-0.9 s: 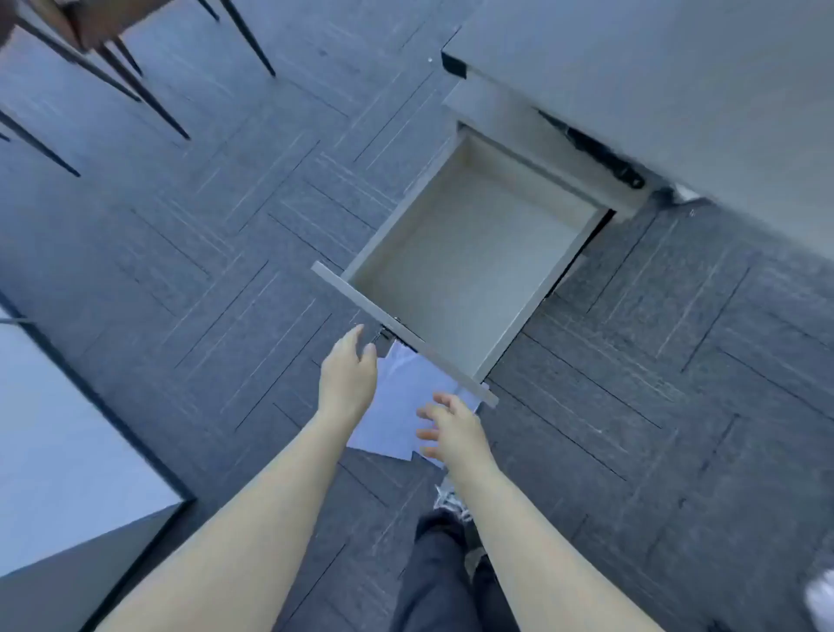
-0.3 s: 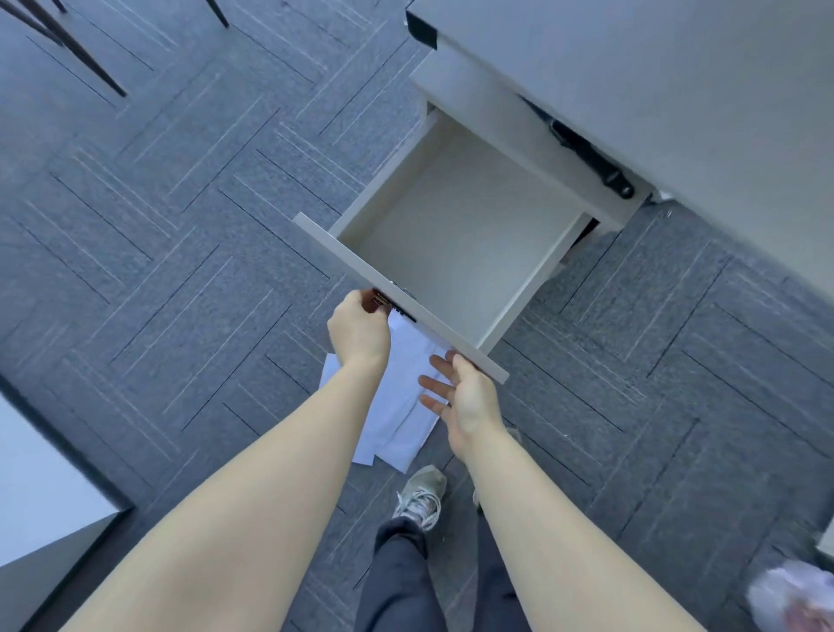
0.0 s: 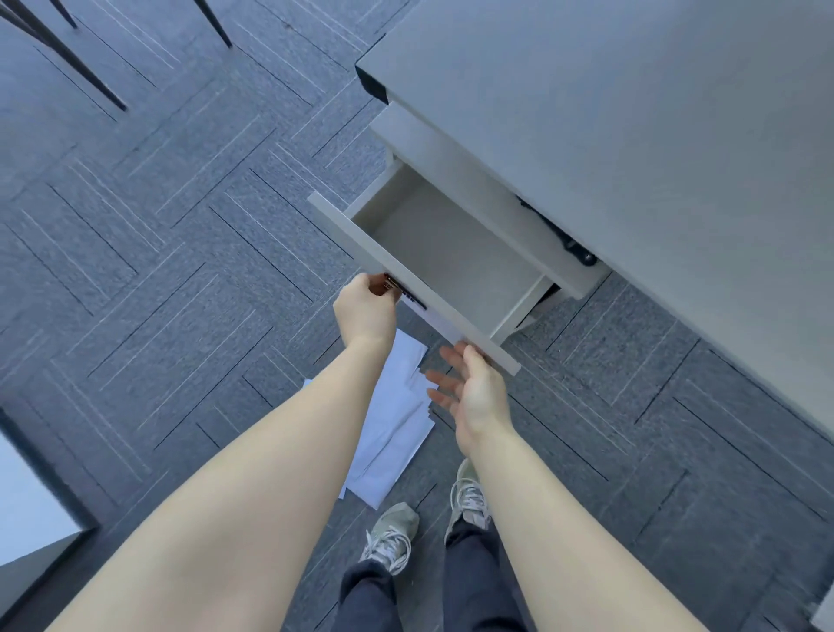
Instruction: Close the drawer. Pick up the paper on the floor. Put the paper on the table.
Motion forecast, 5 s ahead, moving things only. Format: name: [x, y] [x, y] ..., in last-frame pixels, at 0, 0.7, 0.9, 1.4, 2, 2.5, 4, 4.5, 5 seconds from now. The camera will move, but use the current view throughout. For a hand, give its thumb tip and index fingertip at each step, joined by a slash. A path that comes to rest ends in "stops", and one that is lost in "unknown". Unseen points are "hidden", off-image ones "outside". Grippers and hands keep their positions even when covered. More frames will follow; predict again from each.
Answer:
light grey drawer with black lock: [414, 291] [470, 236] [472, 234] [463, 240] [463, 240] [463, 240] [463, 240] [463, 240] hidden
stack of white paper sheets: [388, 417] [388, 417] [388, 417] [388, 417] [388, 417] [376, 408] [300, 249] outside outside
left hand: [396, 290]/[394, 283] [454, 228]/[448, 223] [453, 221]/[440, 231] [430, 295]/[414, 291] [295, 429]/[290, 423] [309, 417]/[302, 425] [218, 349]/[209, 340] unknown
right hand: [468, 348]/[453, 342] [526, 280]/[511, 273] [524, 279]/[514, 268] [471, 301]/[460, 300] [361, 441]/[369, 443] [394, 429]/[400, 432] [285, 359]/[284, 350] unknown

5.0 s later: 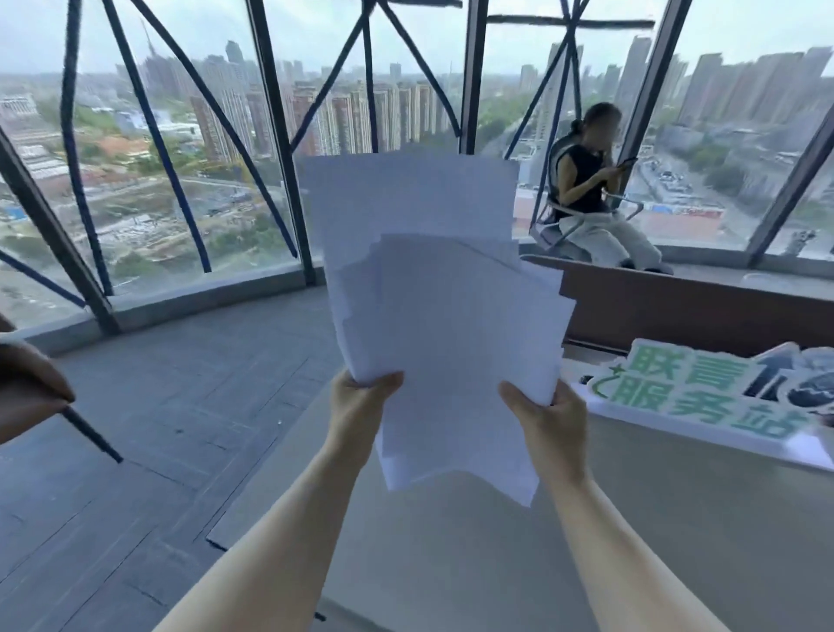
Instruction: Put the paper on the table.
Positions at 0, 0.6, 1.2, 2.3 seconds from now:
stack of white paper sheets: [440, 326] [475, 455] [479, 426] [405, 421]
left hand: [405, 381]/[396, 365] [431, 454]/[427, 447] [400, 418]/[393, 393] [356, 388]/[350, 385]
right hand: [505, 386]/[506, 385] [513, 428]/[536, 402] [535, 408]/[531, 404] [445, 425]/[440, 427]

